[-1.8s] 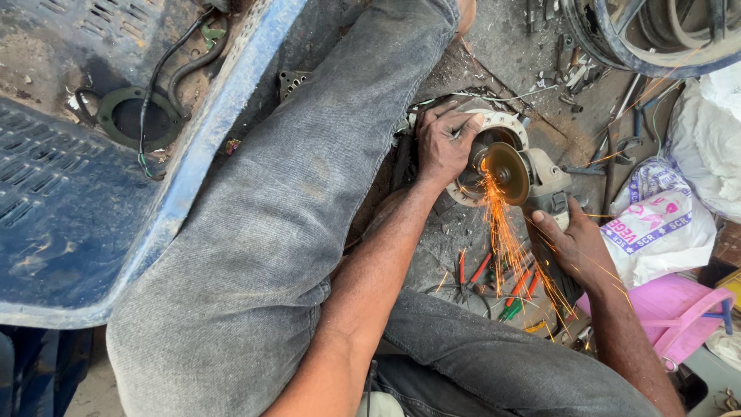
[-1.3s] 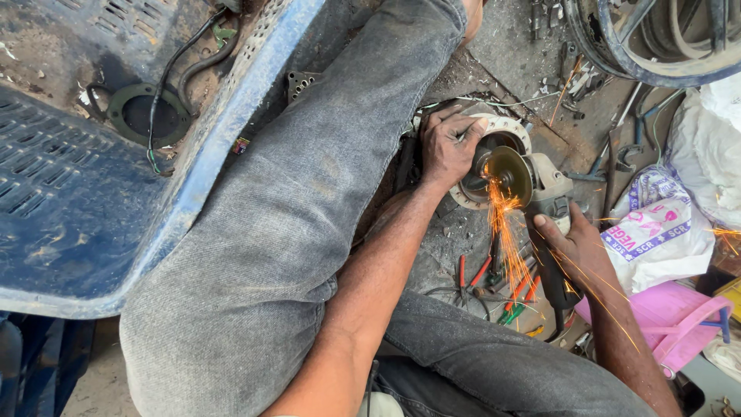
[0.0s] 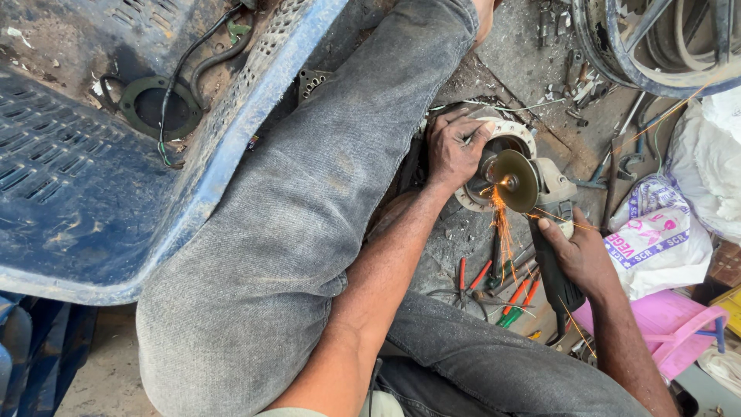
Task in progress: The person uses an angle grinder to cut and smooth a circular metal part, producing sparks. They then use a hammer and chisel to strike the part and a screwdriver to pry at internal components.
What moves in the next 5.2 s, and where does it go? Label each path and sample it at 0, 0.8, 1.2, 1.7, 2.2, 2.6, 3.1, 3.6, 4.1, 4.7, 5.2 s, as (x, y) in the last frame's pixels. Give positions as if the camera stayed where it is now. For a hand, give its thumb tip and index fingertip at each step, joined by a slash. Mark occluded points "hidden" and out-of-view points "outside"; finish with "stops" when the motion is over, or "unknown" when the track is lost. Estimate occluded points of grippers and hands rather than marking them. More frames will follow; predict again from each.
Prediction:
angle grinder: (551, 215) (553, 216) (554, 217) (554, 217) (554, 217) (554, 217) (554, 217) (564, 225) (593, 237) (565, 246) (564, 261)
left hand: (498, 125)/(488, 119) (498, 124)/(491, 119) (498, 125)/(492, 118) (497, 125)/(492, 120) (499, 125)/(490, 121) (498, 125)/(489, 122) (498, 126)/(491, 121) (496, 128)/(489, 124) (482, 135)/(482, 130) (475, 141)/(474, 138) (456, 127)/(450, 124)
right hand: (543, 220)/(555, 212) (544, 221)/(578, 210) (545, 219)/(582, 212) (541, 216)/(577, 206) (546, 222)/(564, 216) (544, 221)/(571, 213) (543, 222)/(574, 212) (563, 221)/(567, 211) (651, 239)/(584, 227) (605, 245)/(563, 237) (561, 281)/(545, 256)

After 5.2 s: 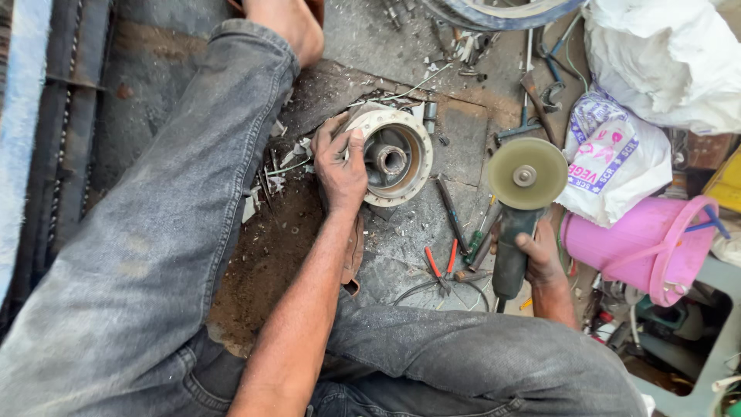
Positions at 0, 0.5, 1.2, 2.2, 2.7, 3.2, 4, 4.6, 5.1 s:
angle grinder: (520, 217) (537, 275) (496, 321) (504, 288) (514, 298) (522, 298) (536, 298) stops
round metal wheel hub: (388, 156) (377, 149) (393, 150) (393, 150) (393, 150) (387, 161) (405, 167) (383, 156) (379, 147)
left hand: (361, 133)/(359, 131) (327, 124)/(313, 109) (250, 48)/(237, 33) (309, 86)/(297, 71) (279, 113)/(256, 94) (322, 153)/(309, 128) (356, 192)/(343, 171) (333, 165)/(316, 143) (333, 150)/(316, 125)
right hand: (521, 238)/(504, 217) (499, 312)/(497, 301) (485, 313)/(480, 306) (495, 282)/(490, 280) (507, 294)/(510, 299) (583, 266)/(592, 255) (460, 233)/(468, 204) stops

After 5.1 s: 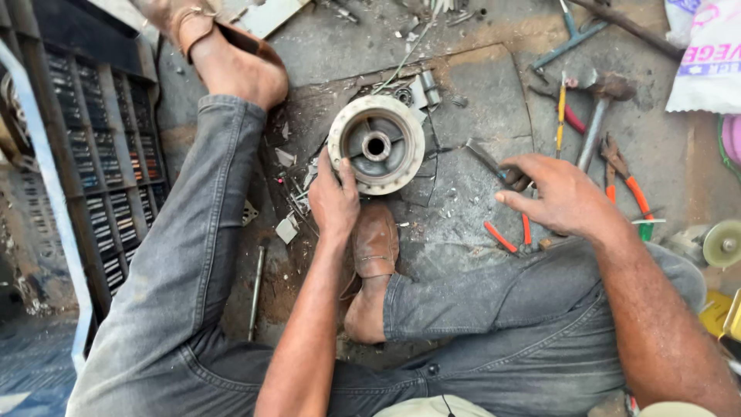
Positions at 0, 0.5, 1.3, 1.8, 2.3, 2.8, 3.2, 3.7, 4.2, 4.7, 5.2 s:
steel chisel: (493, 167) (493, 167) (493, 167) (497, 156) (459, 230) (299, 282) outside outside (348, 388) (362, 88) (375, 100)
left hand: (348, 161)/(331, 145) (340, 161)/(327, 152) (332, 157)/(321, 151) (419, 197)/(414, 173) (442, 225)/(448, 211) (316, 244)/(321, 240) outside outside (399, 371)/(362, 390) (382, 54)/(369, 67) (401, 91)/(383, 110)
right hand: (499, 197)/(504, 162) (498, 199)/(503, 166) (520, 159)/(521, 141) (501, 174)/(504, 156) (468, 237)/(467, 208) (692, 106)/(682, 92) (669, 174)/(674, 152) (578, 117)/(583, 102) (597, 97)/(600, 85) (535, 151)/(560, 148) (537, 164)/(552, 154)

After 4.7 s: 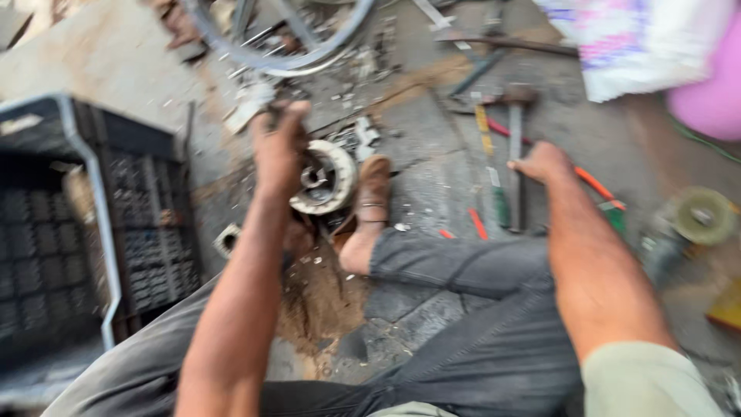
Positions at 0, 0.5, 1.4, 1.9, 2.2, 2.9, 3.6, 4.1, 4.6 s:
steel chisel: (284, 133) (300, 140) (303, 158) (295, 167) (295, 168) (325, 157) (362, 153) (365, 155) (340, 143)
metal-handled sledge hammer: (515, 145) (515, 145) (526, 141) (516, 112) (495, 88) (355, 140) (365, 132) (501, 138) (310, 159)
left hand: (298, 110)/(293, 120) (326, 132)/(317, 148) (327, 146)/(314, 161) (311, 154)/(312, 169) (309, 158)/(308, 176) (362, 136)/(355, 139) (396, 143)/(388, 134) (402, 145)/(394, 136) (369, 129)/(368, 134)
right hand: (505, 165)/(534, 159) (517, 177)/(534, 167) (528, 168)/(537, 170) (522, 136)/(530, 135) (512, 120)/(519, 118) (436, 184)/(439, 173) (488, 137)/(492, 141) (619, 96)/(589, 121) (455, 142)/(465, 149)

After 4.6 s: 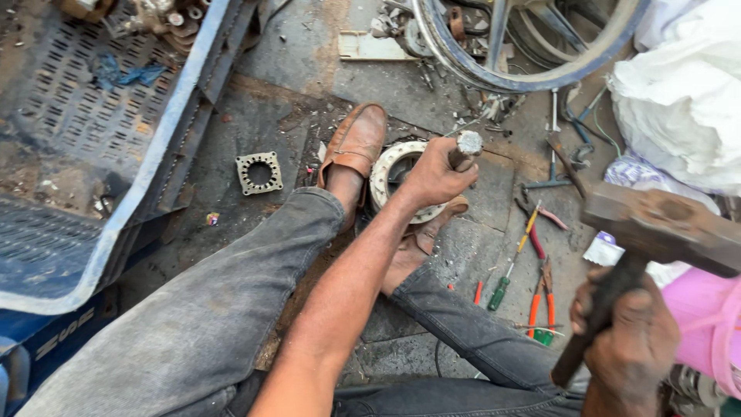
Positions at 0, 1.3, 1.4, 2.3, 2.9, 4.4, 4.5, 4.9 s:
steel chisel: (452, 162) (481, 215) (482, 213) (472, 191) (482, 192) stops
metal-handled sledge hammer: (629, 266) (615, 306) (605, 304) (583, 304) (583, 303) (739, 390) outside (675, 306)
left hand: (478, 169)/(468, 169) (502, 221)/(502, 213) (502, 220)/(502, 212) (529, 193)/(499, 195) (529, 197)/(502, 192) (502, 196)/(501, 180) (503, 195)/(500, 184) (514, 202)/(506, 189)
right hand: (643, 293)/(603, 280) (630, 314)/(595, 318) (619, 313)/(588, 317) (597, 309)/(569, 317) (597, 306)/(569, 313) outside outside (693, 323)/(639, 316)

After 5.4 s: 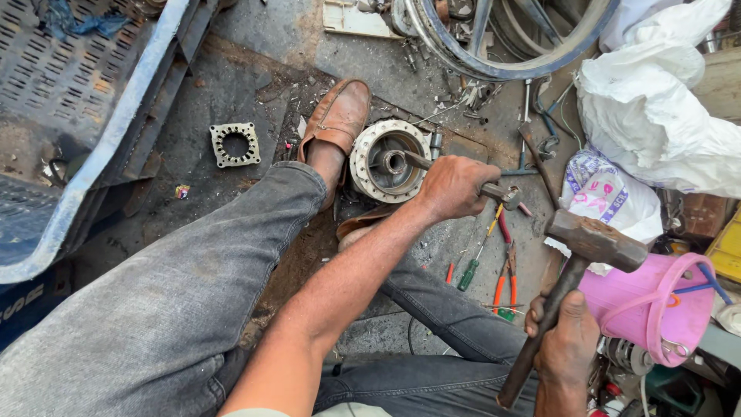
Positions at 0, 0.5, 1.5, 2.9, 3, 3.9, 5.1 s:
steel chisel: (461, 178) (461, 187) (461, 181) (458, 174) (458, 172) (466, 162) (486, 228)
metal-handled sledge hammer: (567, 281) (557, 279) (639, 311) (536, 290) (534, 287) (660, 250) (548, 238)
left hand: (482, 193)/(485, 185) (483, 205)/(486, 201) (487, 195)/(485, 191) (486, 186)/(481, 178) (484, 183)/(478, 175) (486, 168)/(489, 158) (498, 246)/(508, 236)
right hand: (582, 294)/(548, 292) (573, 289)/(537, 289) (661, 319)/(619, 299) (549, 300)/(519, 298) (546, 297)/(516, 296) (676, 263)/(623, 263) (553, 227)/(538, 239)

